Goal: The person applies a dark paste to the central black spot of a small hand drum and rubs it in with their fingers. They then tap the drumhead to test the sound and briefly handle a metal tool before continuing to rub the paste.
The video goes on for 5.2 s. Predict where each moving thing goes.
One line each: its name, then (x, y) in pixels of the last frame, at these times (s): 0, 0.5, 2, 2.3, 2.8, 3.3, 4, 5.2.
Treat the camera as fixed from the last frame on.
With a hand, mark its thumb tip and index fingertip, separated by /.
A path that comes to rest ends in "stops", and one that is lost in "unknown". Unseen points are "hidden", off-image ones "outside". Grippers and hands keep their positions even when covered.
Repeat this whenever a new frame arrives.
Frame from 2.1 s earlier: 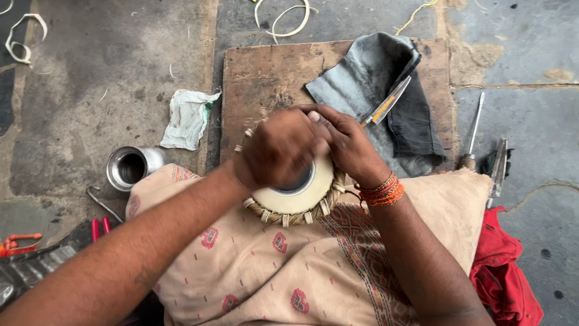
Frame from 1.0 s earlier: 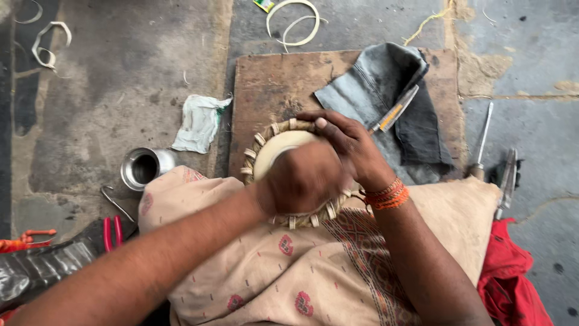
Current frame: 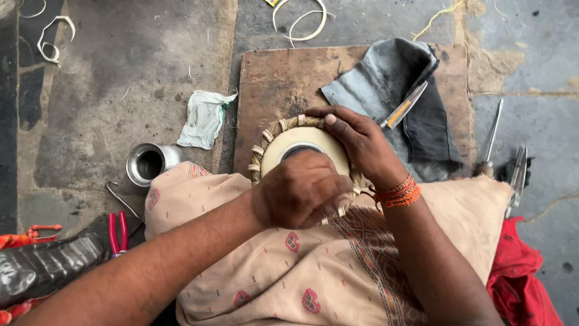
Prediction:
left hand: (323, 153)/(317, 149) (310, 156)/(307, 151) (331, 166)/(329, 150) (339, 167)/(337, 155) (338, 164)/(335, 159) (340, 150)/(341, 142) (342, 152)/(339, 145) (331, 159)/(333, 142)

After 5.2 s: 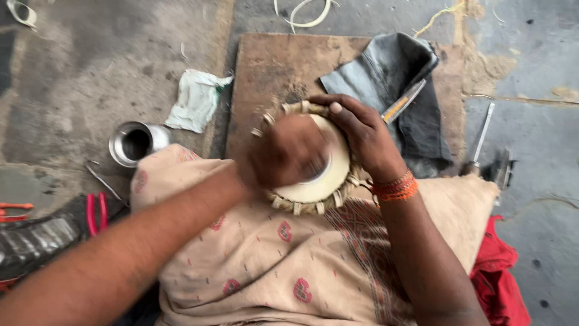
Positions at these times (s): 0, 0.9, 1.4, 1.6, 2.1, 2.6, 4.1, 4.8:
smooth black polishing stone: hidden hidden hidden hidden hidden hidden (377, 248) (405, 201)
left hand: (329, 149)/(333, 132) (310, 152)/(307, 144) (315, 160)/(310, 151) (321, 159)/(315, 150) (338, 151)/(337, 144) (336, 143)/(340, 126) (327, 233)/(296, 176) (307, 236)/(316, 191)
right hand: (332, 106)/(314, 102) (330, 107)/(310, 102) (329, 106)/(309, 103) (328, 106)/(308, 102) (329, 106)/(309, 102) (334, 107)/(318, 101) (399, 240)/(370, 224) (410, 199)/(403, 170)

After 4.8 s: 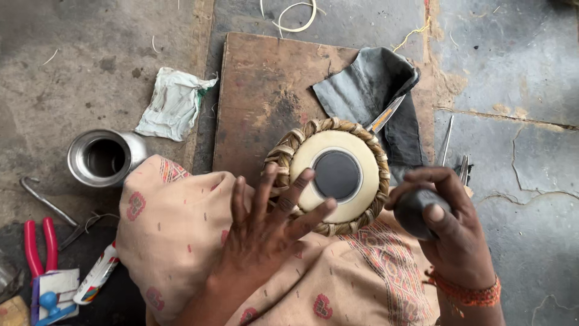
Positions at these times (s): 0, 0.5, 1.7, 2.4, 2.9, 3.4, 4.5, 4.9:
small tabla drum with black central spot: (332, 177) (332, 177) (321, 168) stops
smooth black polishing stone: (420, 212) (352, 203) hidden (323, 170) (315, 182) (335, 151) (328, 169) (325, 176)
left hand: (314, 249)/(332, 205) (324, 142)/(310, 95) (312, 118)/(318, 116) (314, 115)/(318, 114) (315, 115)/(318, 113) (309, 104)/(324, 114) (307, 106)/(319, 116) (307, 111)/(312, 113)
right hand: (431, 211)/(411, 181) (331, 182)/(349, 174) (303, 198)/(304, 189) (325, 175)/(322, 163) (315, 193)/(310, 176) (316, 153)/(313, 144) (310, 193)/(310, 184) (328, 178)/(328, 172)

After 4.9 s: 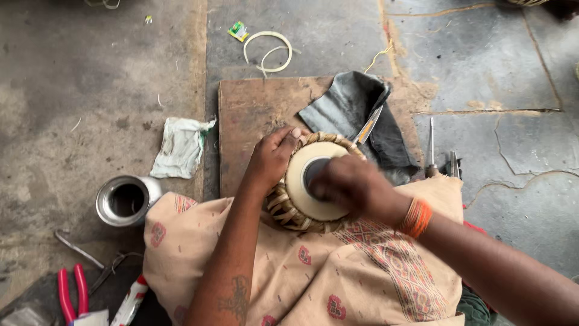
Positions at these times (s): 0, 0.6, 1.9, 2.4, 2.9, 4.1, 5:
smooth black polishing stone: (320, 186) hidden hidden (339, 160) hidden (323, 182) (334, 153)
right hand: (322, 187)/(322, 181) (314, 203)/(316, 196) (316, 207)/(316, 198) (323, 170)/(325, 162) (321, 198)/(322, 189) (324, 185)/(329, 182) (314, 161)/(313, 152)

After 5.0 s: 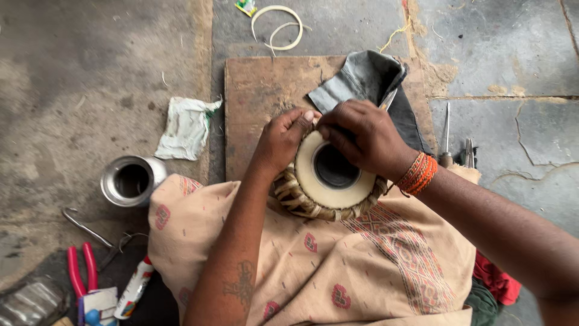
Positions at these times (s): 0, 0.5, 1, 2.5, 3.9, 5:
small tabla drum with black central spot: (332, 168) (329, 168) (328, 164) (329, 165) (325, 165) (320, 165)
smooth black polishing stone: (344, 138) (340, 137) (337, 136) hidden (322, 164) (337, 129)
left hand: (309, 117)/(316, 117) (305, 115)/(316, 120) (303, 113)/(301, 118) (302, 113)/(295, 123) (304, 115)/(298, 115) (302, 116)/(297, 122)
right hand: (323, 146)/(322, 136) (305, 179)/(296, 174) (321, 148)/(321, 139) (301, 177)/(295, 167) (319, 170)/(310, 158) (313, 155)/(315, 146)

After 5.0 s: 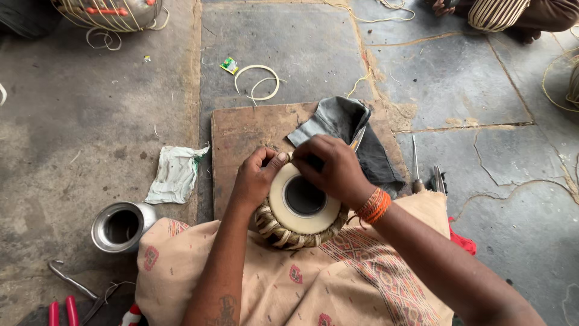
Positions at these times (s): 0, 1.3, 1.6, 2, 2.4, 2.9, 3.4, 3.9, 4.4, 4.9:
smooth black polishing stone: (313, 164) (300, 195) (297, 215) (300, 191) (308, 175) (296, 210) (302, 188) (292, 201) (295, 209) (298, 187)
right hand: (294, 189)/(295, 181) (289, 199)/(290, 191) (287, 211)/(289, 201) (291, 198)/(289, 189) (292, 192)/(293, 183) (289, 206)/(289, 198) (288, 199)/(288, 192) (287, 208)/(288, 200) (284, 212)/(286, 204) (288, 194)/(288, 187)

